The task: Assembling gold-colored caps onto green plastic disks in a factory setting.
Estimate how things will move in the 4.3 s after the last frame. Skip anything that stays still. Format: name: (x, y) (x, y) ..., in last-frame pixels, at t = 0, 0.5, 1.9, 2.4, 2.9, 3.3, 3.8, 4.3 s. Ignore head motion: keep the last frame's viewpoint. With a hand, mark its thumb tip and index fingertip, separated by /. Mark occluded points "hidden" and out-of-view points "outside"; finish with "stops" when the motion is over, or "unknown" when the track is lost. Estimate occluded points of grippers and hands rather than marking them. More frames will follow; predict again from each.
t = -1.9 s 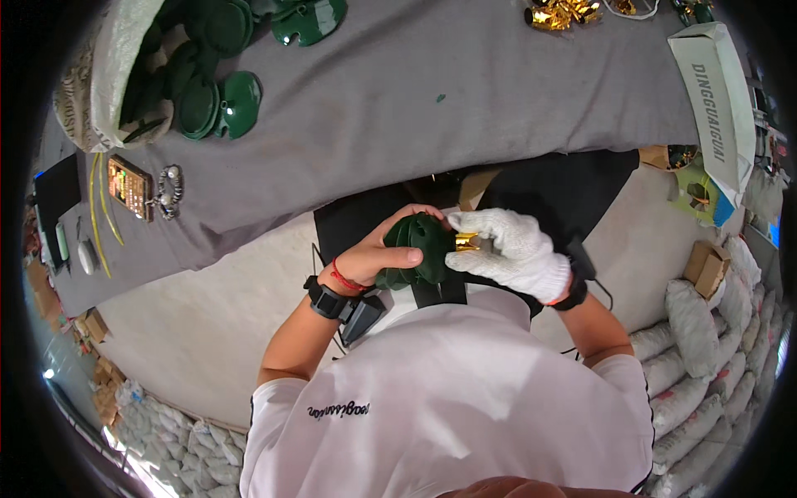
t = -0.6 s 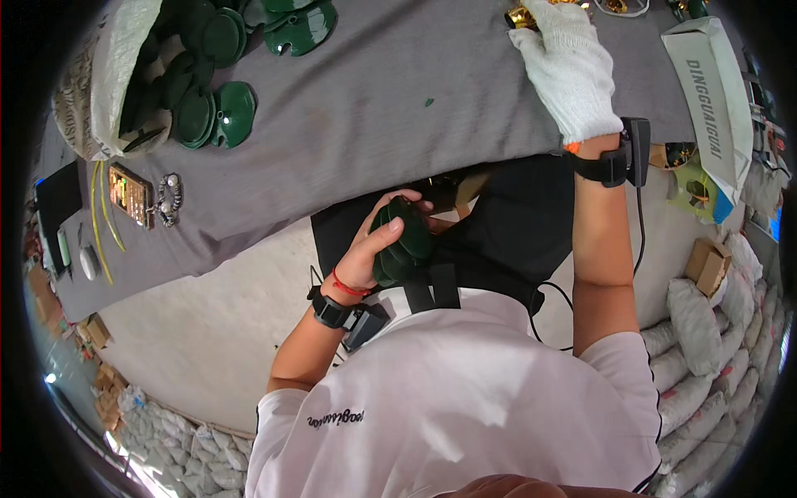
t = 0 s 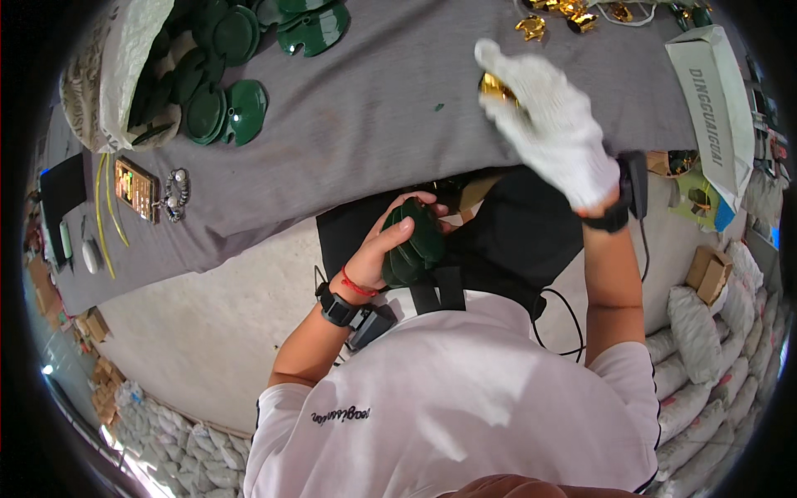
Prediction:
stack of green plastic disks: (413, 243) (417, 249) (423, 256) (432, 230) (419, 236) (413, 246) (422, 254) (429, 233)
gold cap: (496, 87) (461, 238) (449, 231) (450, 210) (450, 192) hidden hidden hidden
gold cap: (532, 27) (532, 27) (532, 27) (532, 27) (535, 23) (458, 222) (445, 247) (447, 236)
left hand: (409, 218)/(436, 196) (417, 225)/(449, 208) (409, 210)/(453, 222) (461, 238)/(442, 189) (408, 191)/(444, 190) (406, 205)/(446, 202) (427, 213)/(446, 201) (436, 223)/(448, 188)
right hand: (497, 104)/(489, 61) (456, 252)/(448, 220) (440, 243)/(443, 202) (453, 228)/(447, 231) (545, 46)/(551, 43) (465, 214)/(442, 197) (462, 243)/(439, 228) (445, 230)/(442, 220)

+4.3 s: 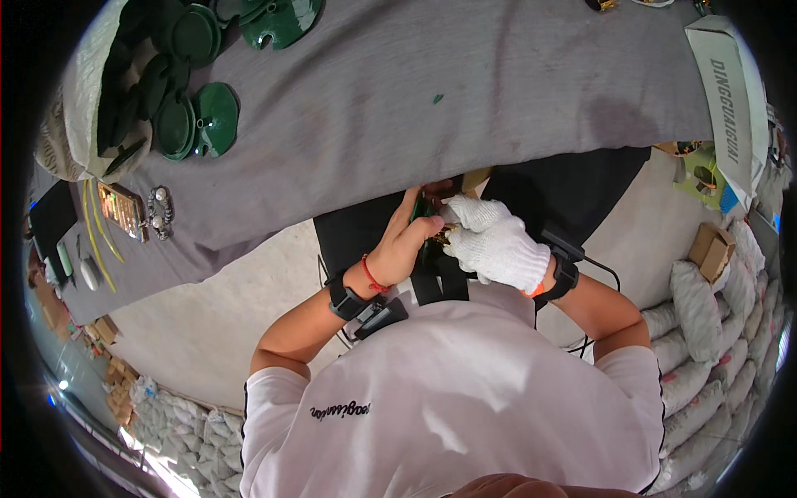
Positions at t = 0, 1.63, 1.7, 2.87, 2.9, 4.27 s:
stack of green plastic disks: (426, 230) (420, 224) (419, 221) hidden hidden (449, 191)
gold cap: hidden (577, 41) (542, 100) (458, 203) (458, 203) hidden
left hand: (432, 222)/(444, 180) (410, 196)/(450, 180) (402, 187)/(448, 177) (420, 186)/(446, 173) (422, 185)/(443, 169) (468, 212)/(440, 163)
right hand: (442, 228)/(439, 216) (551, 57)/(574, 33) (518, 118)/(523, 80) (441, 216)/(440, 206) (443, 207)/(438, 207) (461, 186)/(457, 181)

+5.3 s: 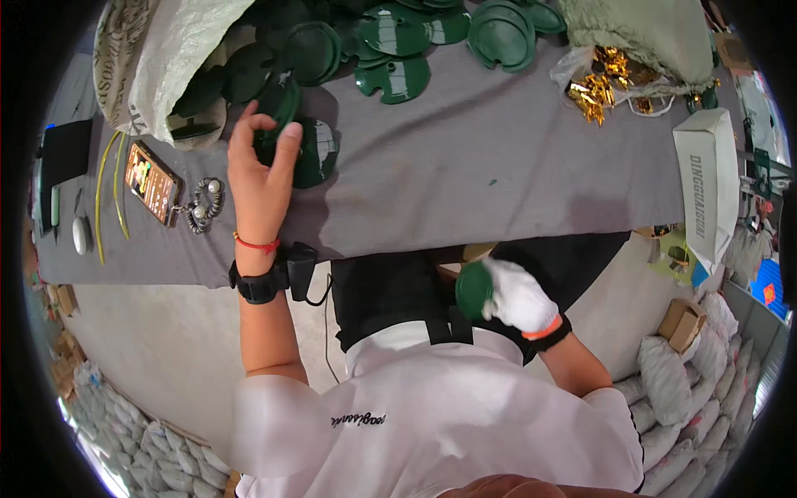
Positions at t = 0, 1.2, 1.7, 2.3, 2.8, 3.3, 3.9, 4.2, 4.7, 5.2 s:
stack of green plastic disks: (279, 110) (414, 101) (417, 122) (417, 99) (413, 113) (423, 123) (474, 176) (463, 180) (469, 187) (442, 217)
handful of gold caps: (590, 95) (590, 95) (590, 95) (590, 95) (590, 95) (590, 95) (590, 95) (590, 93) (549, 111) (531, 129)
left hand: (291, 130)/(273, 124) (400, 70)/(436, 56) (394, 67)/(430, 53) (365, 47)/(425, 32) (355, 59)/(446, 41) (409, 102)/(446, 78) (497, 215)/(481, 122) (465, 184)/(476, 122) (465, 198)/(484, 128) (441, 232)/(453, 152)
right hand: (483, 275)/(472, 269) (504, 31)/outside (422, 83)/(423, 34) (435, 37)/(416, 23) (406, 48)/(393, 2) (417, 175)/(473, 65) (453, 234)/(519, 129) (584, 129)/(596, 101) (544, 114)/(572, 81) (532, 134)/(545, 98)

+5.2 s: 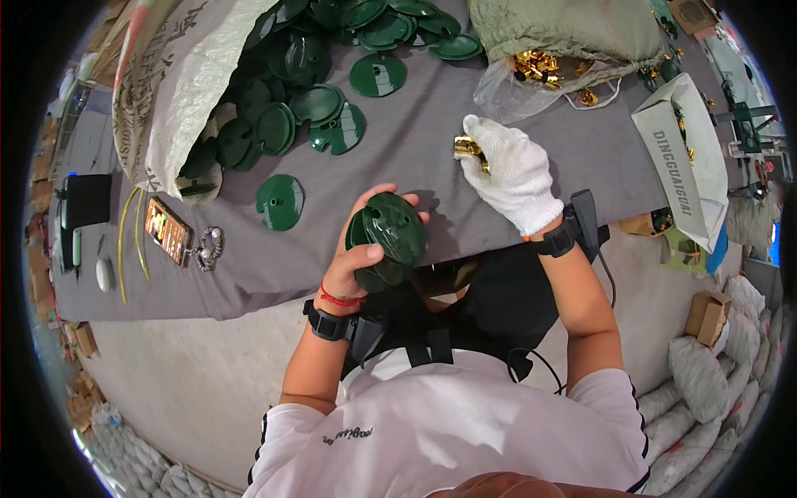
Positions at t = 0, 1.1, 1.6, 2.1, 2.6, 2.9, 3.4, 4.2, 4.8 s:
stack of green plastic disks: (386, 239) (420, 323) (423, 312) (411, 315) (409, 313) (419, 318) (417, 327) (434, 323) (415, 318)
handful of gold caps: (471, 151) (450, 331) (474, 320) (480, 320) (464, 321) (459, 323) (459, 334) (464, 352) (454, 343)
left hand: (379, 249)/(395, 185) (432, 342)/(442, 301) (437, 340)/(436, 281) (409, 284)/(431, 283) (408, 279)/(425, 280) (430, 295)/(433, 278) (423, 295)/(444, 291) (450, 343)/(451, 295) (418, 291)/(436, 287)
right hand: (471, 154)/(472, 119) (454, 338)/(444, 305) (460, 306)/(452, 308) (473, 287)/(455, 293) (453, 286)/(455, 301) (457, 283)/(451, 299) (449, 305)/(449, 311) (453, 315)/(451, 328) (450, 346)/(451, 313)

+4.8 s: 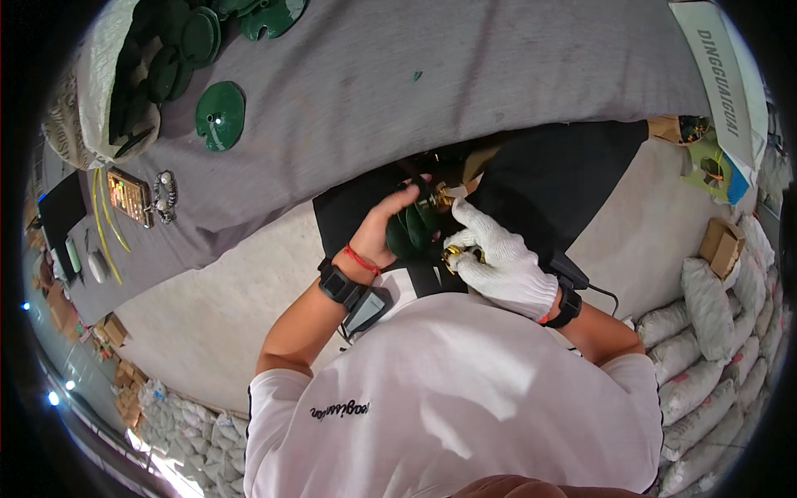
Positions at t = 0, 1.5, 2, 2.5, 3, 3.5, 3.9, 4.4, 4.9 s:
stack of green plastic disks: (412, 224) (420, 211) (405, 202) (418, 233) (429, 228) (427, 241) (432, 224) (412, 209) (417, 211)
handful of gold caps: (461, 255) (472, 256) (501, 288) (460, 223) (455, 232) (468, 230) (478, 228) (487, 187) (451, 228)
left hand: (412, 190)/(436, 183) (431, 192)/(428, 170) (385, 167)/(409, 163) (426, 202)/(448, 181) (440, 199)/(459, 184) (435, 183)/(470, 203) (425, 177)/(447, 169) (397, 171)/(436, 166) (412, 181)/(432, 152)
right hand: (457, 258)/(455, 216) (455, 232)/(445, 233) (488, 305)/(478, 268) (449, 232)/(452, 192) (455, 242)/(450, 203) (461, 248)/(456, 233) (448, 206)/(458, 203) (468, 196)/(461, 169) (434, 245)/(441, 193)

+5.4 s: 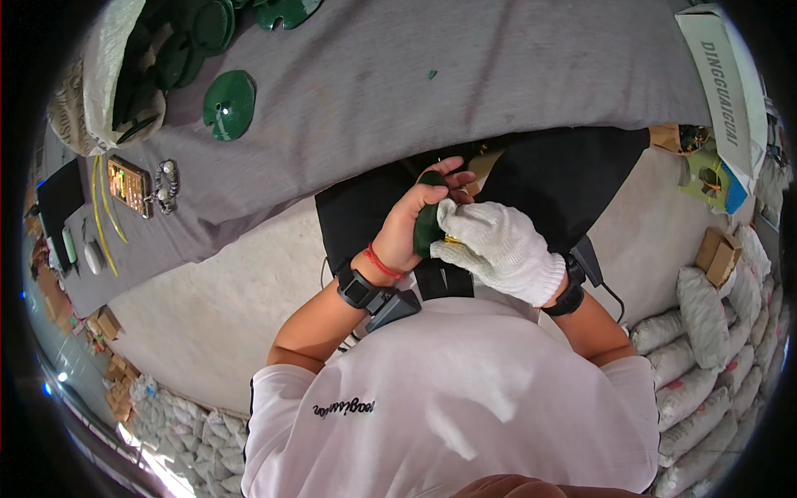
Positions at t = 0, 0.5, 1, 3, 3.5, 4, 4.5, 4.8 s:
stack of green plastic disks: (430, 215) (437, 214) (436, 182) hidden hidden hidden hidden hidden
left hand: (437, 187)/(462, 161) (444, 179)/(468, 161) (453, 188)/(454, 168) (476, 202)/(462, 167) outside outside outside unknown
right hand: (443, 249)/(447, 216) (448, 220)/(456, 210) (443, 218)/(446, 199) (479, 150)/(477, 143) (396, 146)/(359, 147) unknown

